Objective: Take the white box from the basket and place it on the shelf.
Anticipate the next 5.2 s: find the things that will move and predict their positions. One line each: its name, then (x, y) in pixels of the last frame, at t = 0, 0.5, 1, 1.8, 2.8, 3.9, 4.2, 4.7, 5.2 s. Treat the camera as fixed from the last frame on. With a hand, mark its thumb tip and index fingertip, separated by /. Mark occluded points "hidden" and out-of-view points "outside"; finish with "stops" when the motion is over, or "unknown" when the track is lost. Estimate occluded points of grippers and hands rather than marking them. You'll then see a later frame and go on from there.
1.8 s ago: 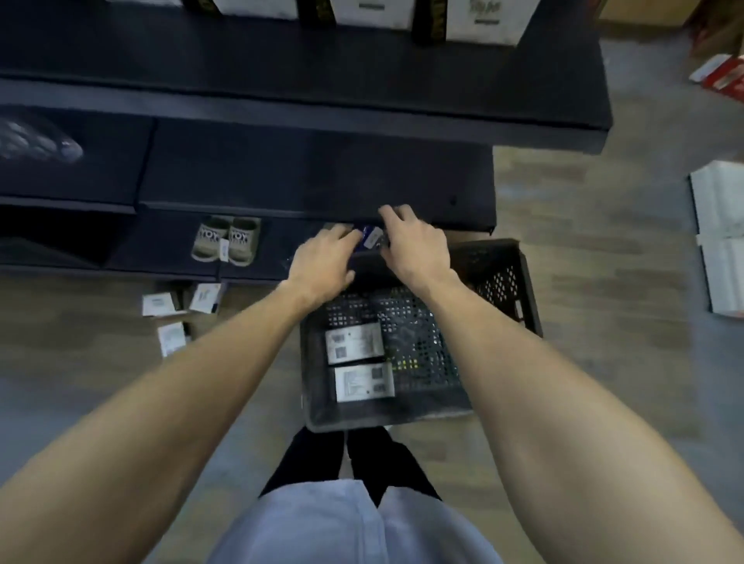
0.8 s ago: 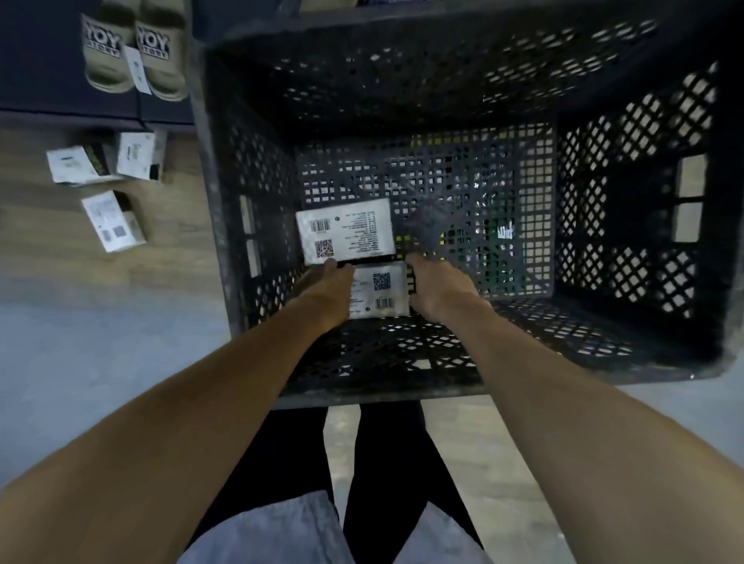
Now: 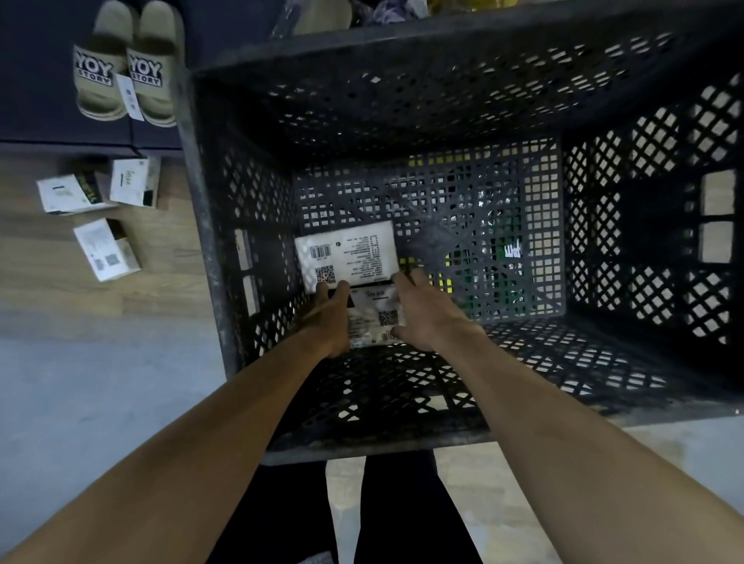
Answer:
left hand: (332, 339)/(345, 292) (338, 346)/(344, 317) (365, 363)/(323, 290) unknown
right hand: (398, 332)/(393, 277) (400, 340)/(400, 310) (405, 299)/(426, 293) outside unknown

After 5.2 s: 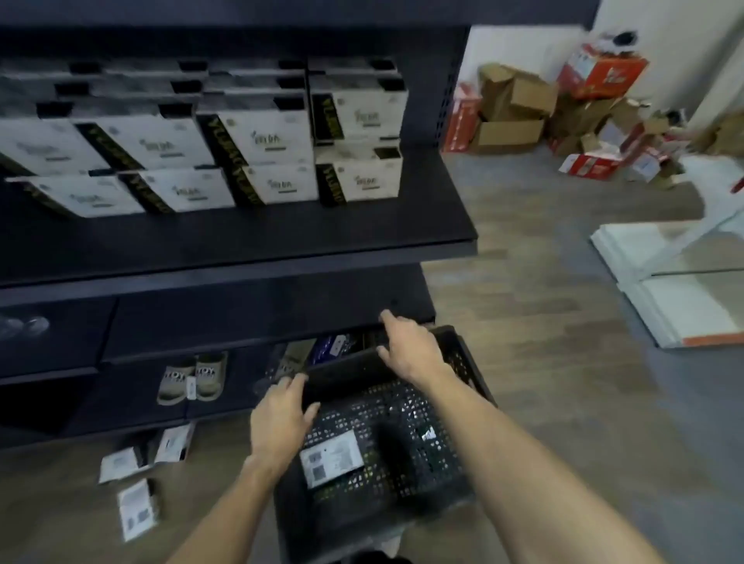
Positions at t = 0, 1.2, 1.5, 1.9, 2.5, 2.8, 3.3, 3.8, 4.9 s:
white box with black stripe: (331, 458) (346, 453) (363, 440) (362, 438) (365, 457) (365, 461) (367, 462) (369, 458) (366, 382)
left hand: (320, 405)/(307, 382) (332, 473)/(330, 440) (359, 463)/(341, 424) (350, 452)/(340, 434) (360, 471)/(344, 436) (348, 473)/(338, 439) (354, 465)/(350, 445) (358, 472)/(343, 452) (336, 397)/(335, 357)
right hand: (377, 346)/(382, 319) (362, 457)/(362, 430) (384, 444)/(385, 409) (382, 439)/(378, 404) (380, 466)/(385, 424) (386, 464)/(387, 439) (384, 467)/(375, 428) (389, 459)/(390, 418) (384, 389)/(394, 359)

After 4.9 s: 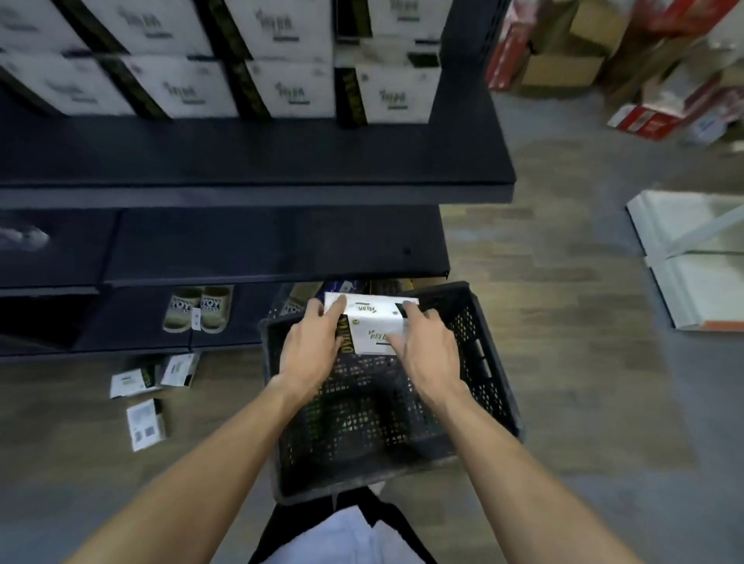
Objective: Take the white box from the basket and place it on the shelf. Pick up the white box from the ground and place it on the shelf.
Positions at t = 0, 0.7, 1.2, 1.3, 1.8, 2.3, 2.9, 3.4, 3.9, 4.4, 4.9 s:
white box with black stripe: (372, 323) (403, 40) (398, 15) (396, 12) (400, 9) (393, 14) stops
left hand: (339, 335)/(341, 294) (317, 26)/outside outside outside (320, 22)/outside (283, 263)/(279, 230) outside outside outside outside (45, 456)/(60, 437)
right hand: (391, 332)/(405, 302) (445, 40)/(463, 2) (432, 25)/outside (431, 21)/outside (440, 55)/outside (382, 266)/(384, 225) (76, 500)/(91, 444) outside outside outside (79, 452)/(86, 431)

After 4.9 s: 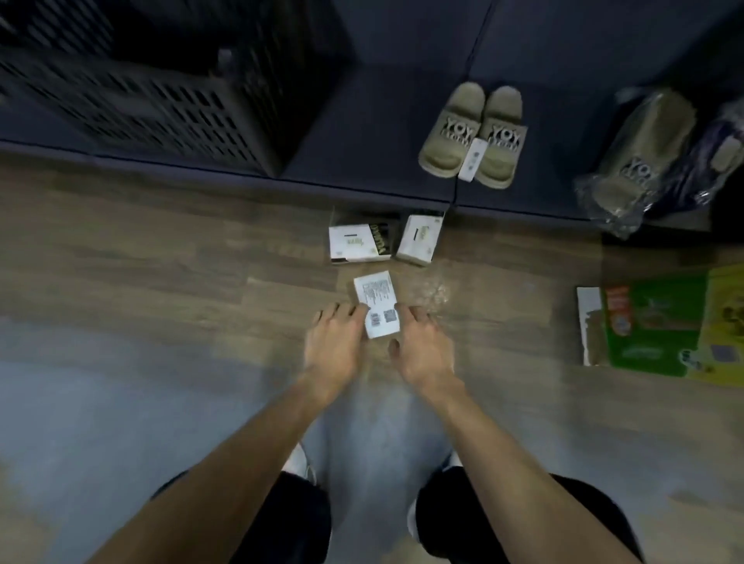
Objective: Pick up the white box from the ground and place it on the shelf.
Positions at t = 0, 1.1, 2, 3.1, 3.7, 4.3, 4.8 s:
white box with black stripe: (378, 303) (393, 279) (399, 283) hidden hidden hidden hidden
left hand: (350, 335)/(363, 308) (377, 290)/(401, 257) (393, 299)/(408, 257) unknown
right hand: (398, 340)/(397, 307) (383, 291)/(409, 267) (395, 296)/(413, 260) unknown

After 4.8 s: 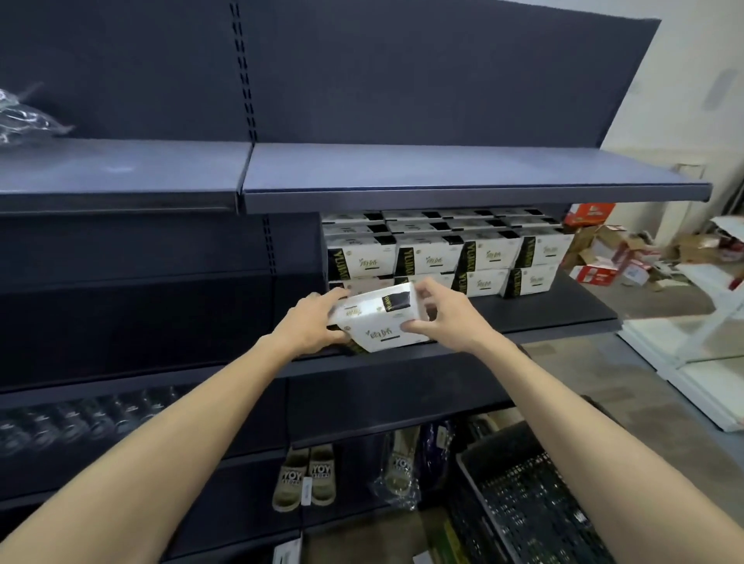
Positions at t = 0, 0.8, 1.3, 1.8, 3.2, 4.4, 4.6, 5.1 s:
white box with black stripe: (379, 319) (366, 306) (361, 305) (365, 303) stops
left hand: (351, 337)/(351, 292) (349, 310)/(348, 285) (343, 303)/(340, 285) (352, 327)/(345, 284) (203, 496)/(208, 469) outside outside outside
right hand: (400, 326)/(408, 297) (393, 305)/(391, 283) (384, 301)/(385, 279) (389, 307)/(396, 278) (260, 479)/(269, 451) outside outside outside

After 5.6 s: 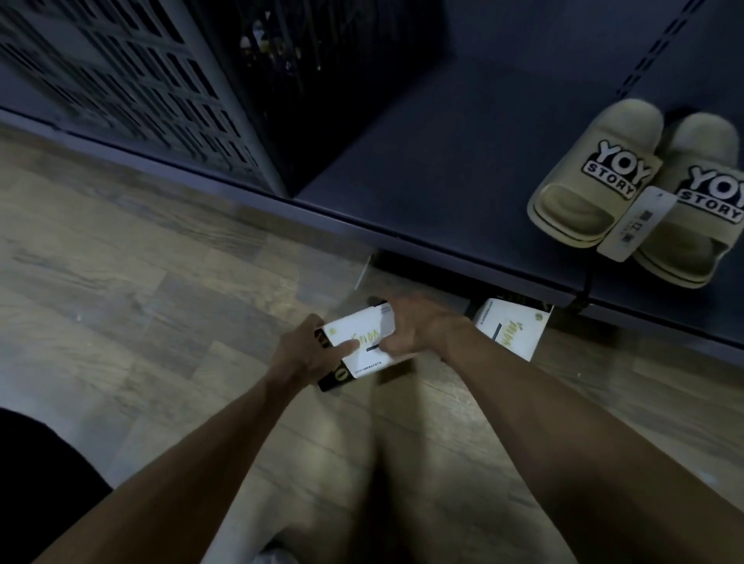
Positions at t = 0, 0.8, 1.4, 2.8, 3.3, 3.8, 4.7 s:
white box with black stripe: (358, 344) (485, 212) hidden hidden hidden hidden hidden
left hand: (355, 344)/(326, 334) (361, 205)/(337, 83) unknown
right hand: (378, 345)/(373, 298) (624, 170)/(671, 76) unknown

